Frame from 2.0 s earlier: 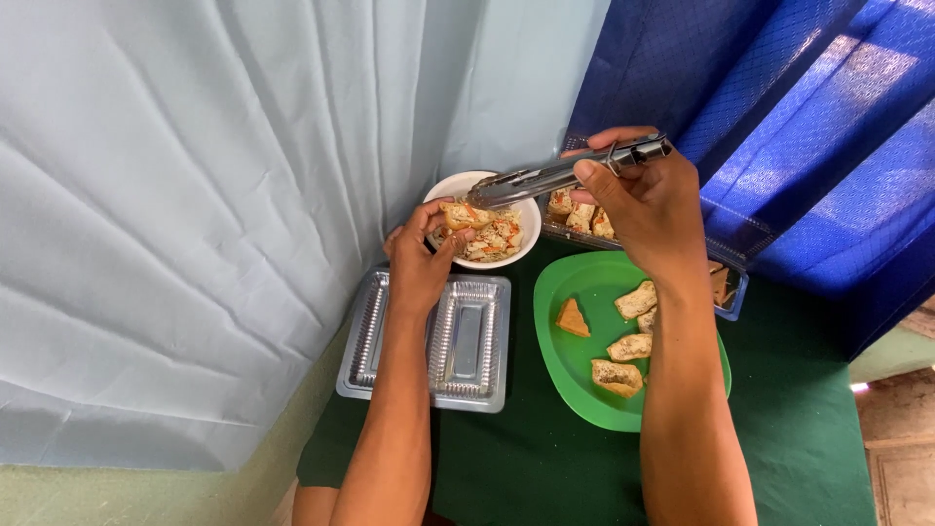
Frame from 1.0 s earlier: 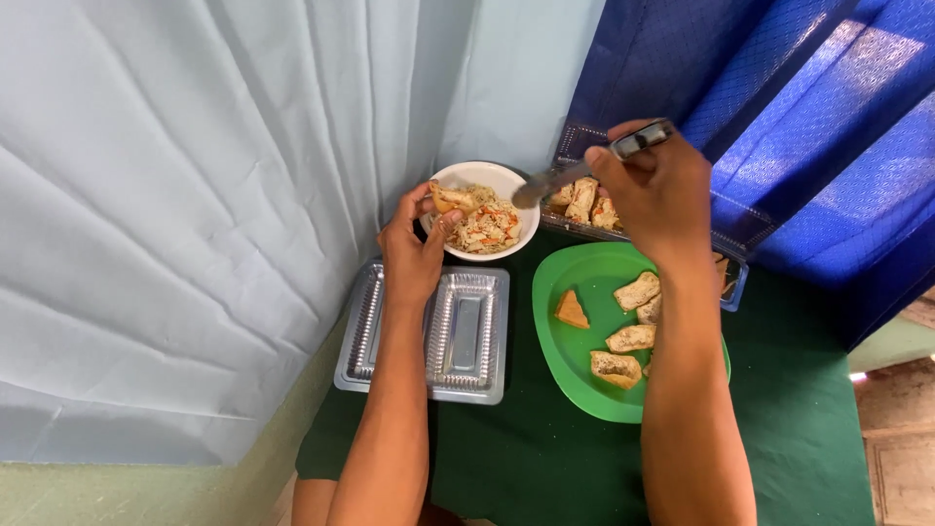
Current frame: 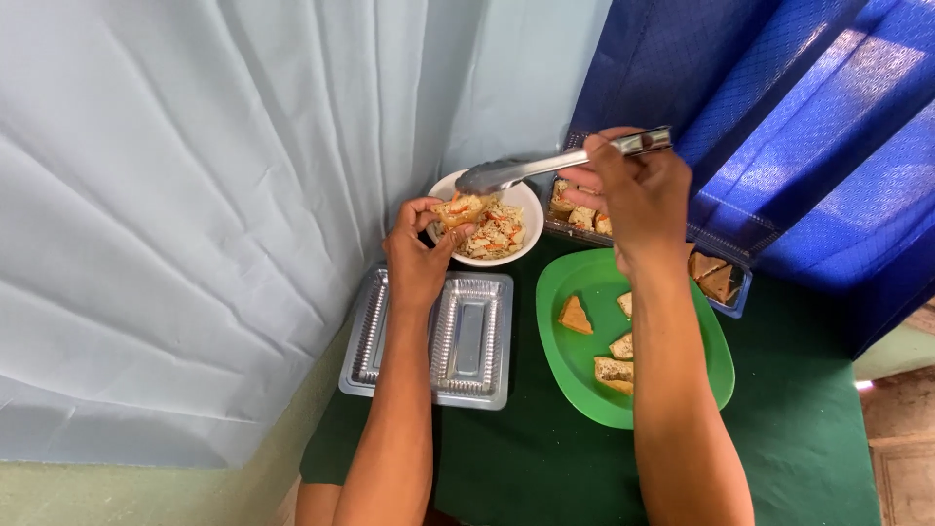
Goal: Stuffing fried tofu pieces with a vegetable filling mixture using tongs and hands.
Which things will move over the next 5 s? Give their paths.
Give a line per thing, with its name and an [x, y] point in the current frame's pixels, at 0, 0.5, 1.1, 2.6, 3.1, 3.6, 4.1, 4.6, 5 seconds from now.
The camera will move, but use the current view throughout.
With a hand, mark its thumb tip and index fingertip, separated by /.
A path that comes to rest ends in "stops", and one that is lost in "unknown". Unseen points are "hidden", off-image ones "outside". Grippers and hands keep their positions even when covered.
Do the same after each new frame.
metal tongs: [564, 159] [552, 167] [560, 171] [549, 167] [570, 167] [557, 180] [593, 156] [548, 172] [569, 160]
left hand: [476, 226]/[444, 207] [473, 224]/[440, 205] [460, 213]/[425, 199] [466, 220]/[435, 202] [462, 217]/[433, 199] [460, 215]/[430, 198] [470, 224]/[438, 202] stops
right hand: [594, 140]/[598, 138] [575, 150]/[587, 144] [568, 163]/[586, 154] [568, 150]/[580, 143] [588, 153]/[602, 141] [559, 174]/[578, 163] [623, 139]/[630, 133] [562, 157]/[576, 147] [590, 147]/[603, 137]

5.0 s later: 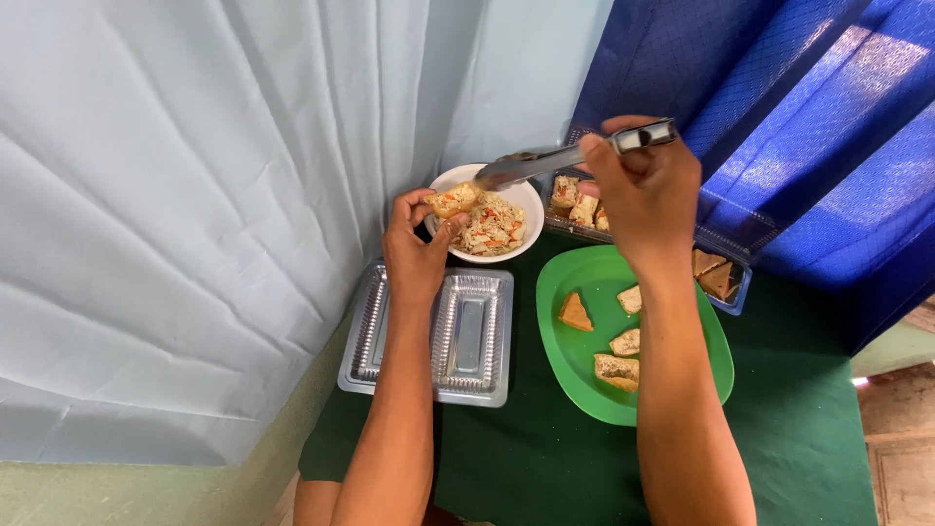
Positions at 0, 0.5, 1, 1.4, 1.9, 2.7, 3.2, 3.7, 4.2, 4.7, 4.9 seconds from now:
metal tongs: [571, 155] [559, 178] [593, 159] [559, 162] [562, 161] [569, 170] [576, 170] [562, 159] [563, 161] [566, 169] [579, 169]
left hand: [470, 216]/[436, 197] [468, 214]/[435, 197] [472, 217]/[440, 190] [478, 222]/[449, 193] [477, 221]/[449, 190] [466, 215]/[437, 189] [467, 216]/[438, 186] [469, 219]/[438, 178] stops
right hand: [593, 141]/[606, 131] [557, 173]/[575, 163] [608, 146]/[617, 137] [582, 143]/[592, 136] [584, 142]/[595, 134] [573, 158]/[590, 150] [573, 166]/[588, 152] [585, 146]/[597, 134] [586, 146]/[597, 133] [589, 153]/[596, 138] [603, 150]/[610, 137]

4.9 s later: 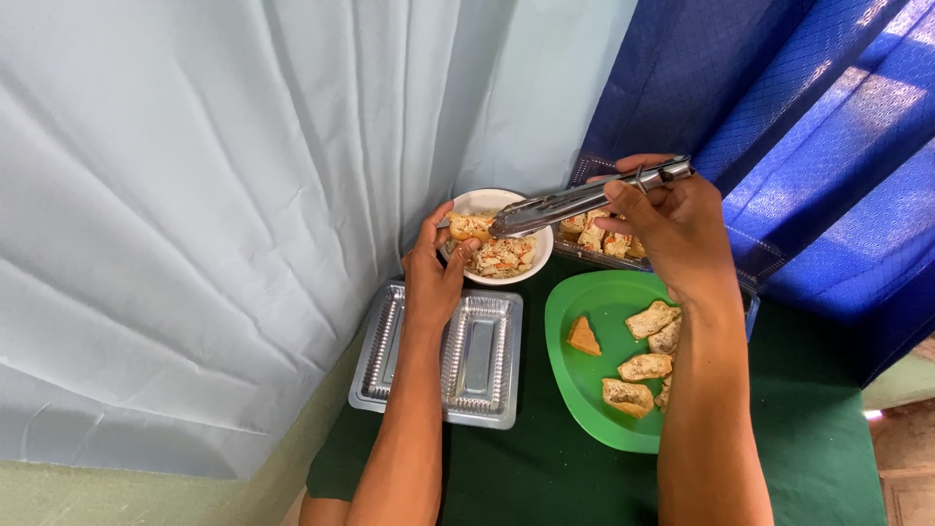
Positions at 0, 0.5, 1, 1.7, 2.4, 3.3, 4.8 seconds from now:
metal tongs: [589, 197] [578, 209] [576, 192] [566, 195] [567, 238] [512, 245] [568, 236]
stuffed fried tofu piece: [470, 226] [471, 225] [470, 228] [467, 227] [457, 211] stops
left hand: [478, 240]/[454, 202] [480, 240]/[456, 203] [484, 242]/[460, 207] [483, 243]/[456, 210] [464, 225]/[443, 194] stops
right hand: [612, 180]/[619, 168] [588, 217]/[595, 174] [614, 169]/[616, 173] [598, 172]/[603, 180] [588, 233]/[597, 231] [509, 246]/[530, 239] [583, 222]/[602, 223]

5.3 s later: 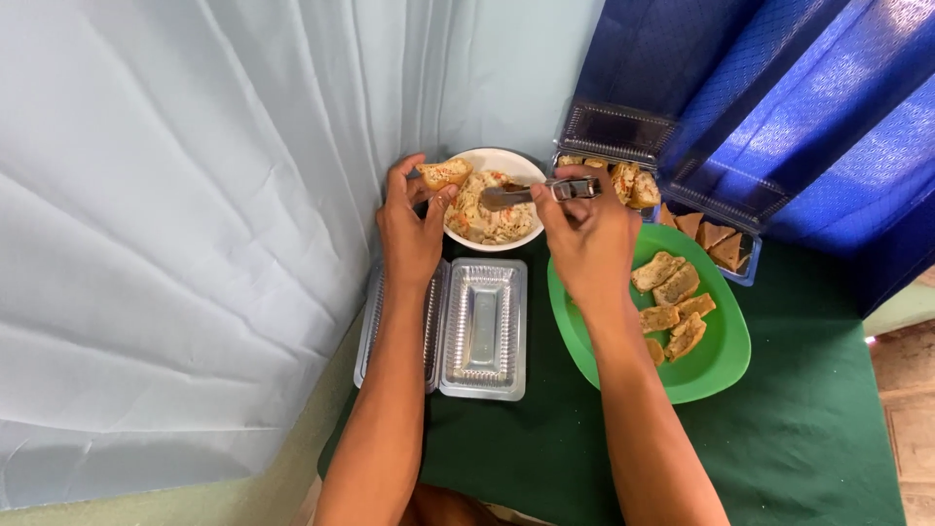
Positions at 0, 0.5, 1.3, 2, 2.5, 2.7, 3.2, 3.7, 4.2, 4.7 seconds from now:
metal tongs: [536, 191] [536, 197] [547, 179] [556, 183] [547, 200] [570, 203] [577, 205] [578, 207] [571, 198] [591, 197]
stuffed fried tofu piece: [444, 174] [445, 174] [444, 175] [444, 175] [445, 176] [446, 177] [448, 180] [452, 182] [466, 195] [460, 186]
left hand: [453, 184]/[423, 155] [453, 186]/[423, 157] [455, 186]/[423, 158] [453, 185]/[423, 157] [454, 186]/[424, 158] [454, 188]/[423, 160] [457, 190]/[425, 161] [461, 194]/[433, 165] [477, 212]/[455, 179] [469, 200]/[442, 173]
right hand: [541, 189]/[555, 179] [555, 180]/[566, 181] [558, 158]/[578, 175] [573, 173]/[590, 164] [559, 204]/[572, 186] [585, 203]/[598, 190] [591, 208]/[605, 197] [592, 207]/[603, 200] [609, 203]/[606, 207] [620, 200]/[629, 194]

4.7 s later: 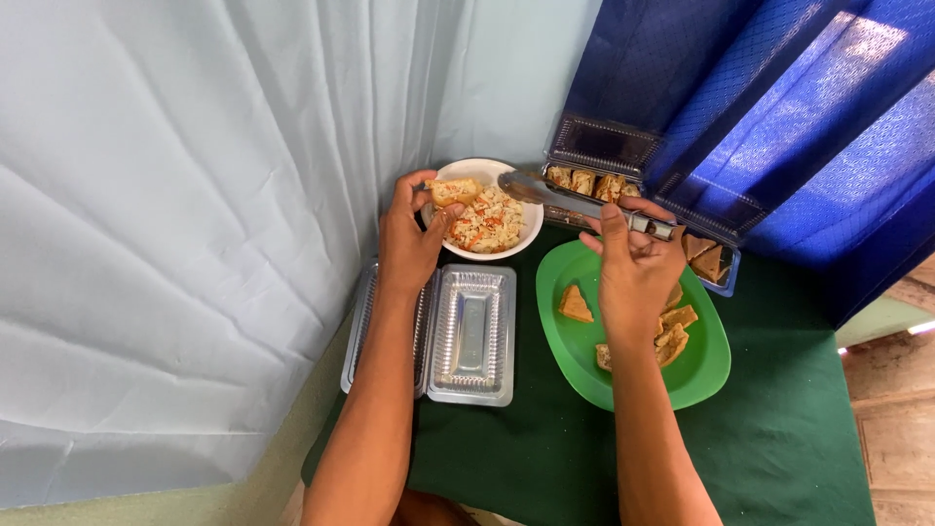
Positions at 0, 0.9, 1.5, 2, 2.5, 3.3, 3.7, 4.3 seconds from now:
metal tongs: [583, 205] [582, 205] [563, 209] [577, 210] [576, 216] [560, 208] stops
right hand: [611, 208]/[619, 202] [621, 206]/[628, 201] [587, 217]/[605, 204] [601, 216]/[613, 207] [594, 214]/[608, 208] [596, 209]/[604, 203] [591, 213]/[601, 206] [599, 210]/[611, 202]

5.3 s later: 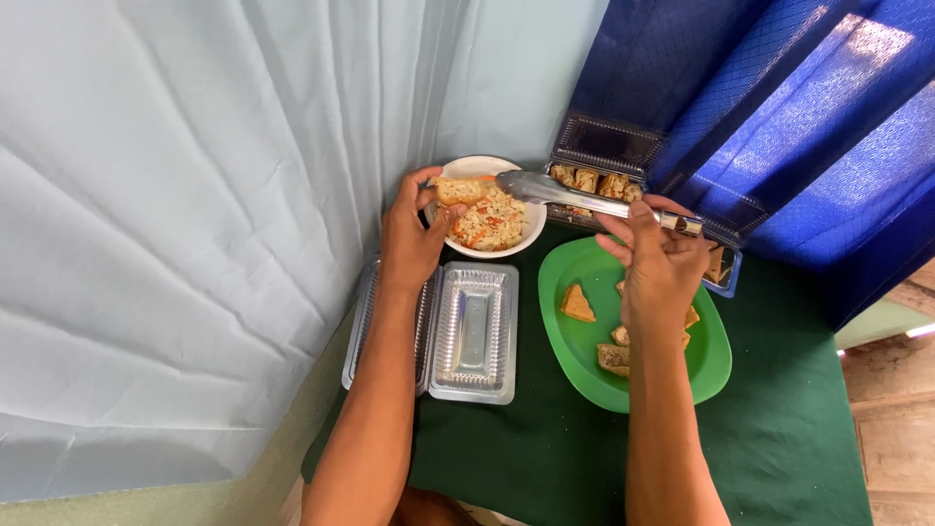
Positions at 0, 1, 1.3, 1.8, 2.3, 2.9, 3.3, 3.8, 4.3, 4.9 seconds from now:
metal tongs: [596, 203] [574, 216] [592, 211] [568, 225] [589, 202] [547, 217] [535, 222] [586, 199] [572, 202] [564, 213]
stuffed fried tofu piece: [460, 191] [470, 205] [460, 191] [457, 189] [468, 200] [445, 179] [447, 181] [456, 188] [460, 191] [460, 205]
left hand: [468, 207]/[442, 172] [485, 225]/[466, 186] [467, 208]/[440, 175] [465, 204]/[440, 175] [482, 220]/[454, 189] [460, 195]/[427, 172] [461, 194]/[428, 172] [473, 206]/[436, 186] [481, 210]/[444, 190] [480, 218]/[455, 191]
right hand: [639, 204]/[648, 200] [605, 211]/[611, 209] [625, 205]/[636, 205] [591, 215]/[601, 216] [633, 198]/[631, 211] [571, 213]/[582, 207] [557, 220]/[567, 221] [628, 200]/[619, 208] [608, 201]/[613, 201] [594, 210]/[595, 208]

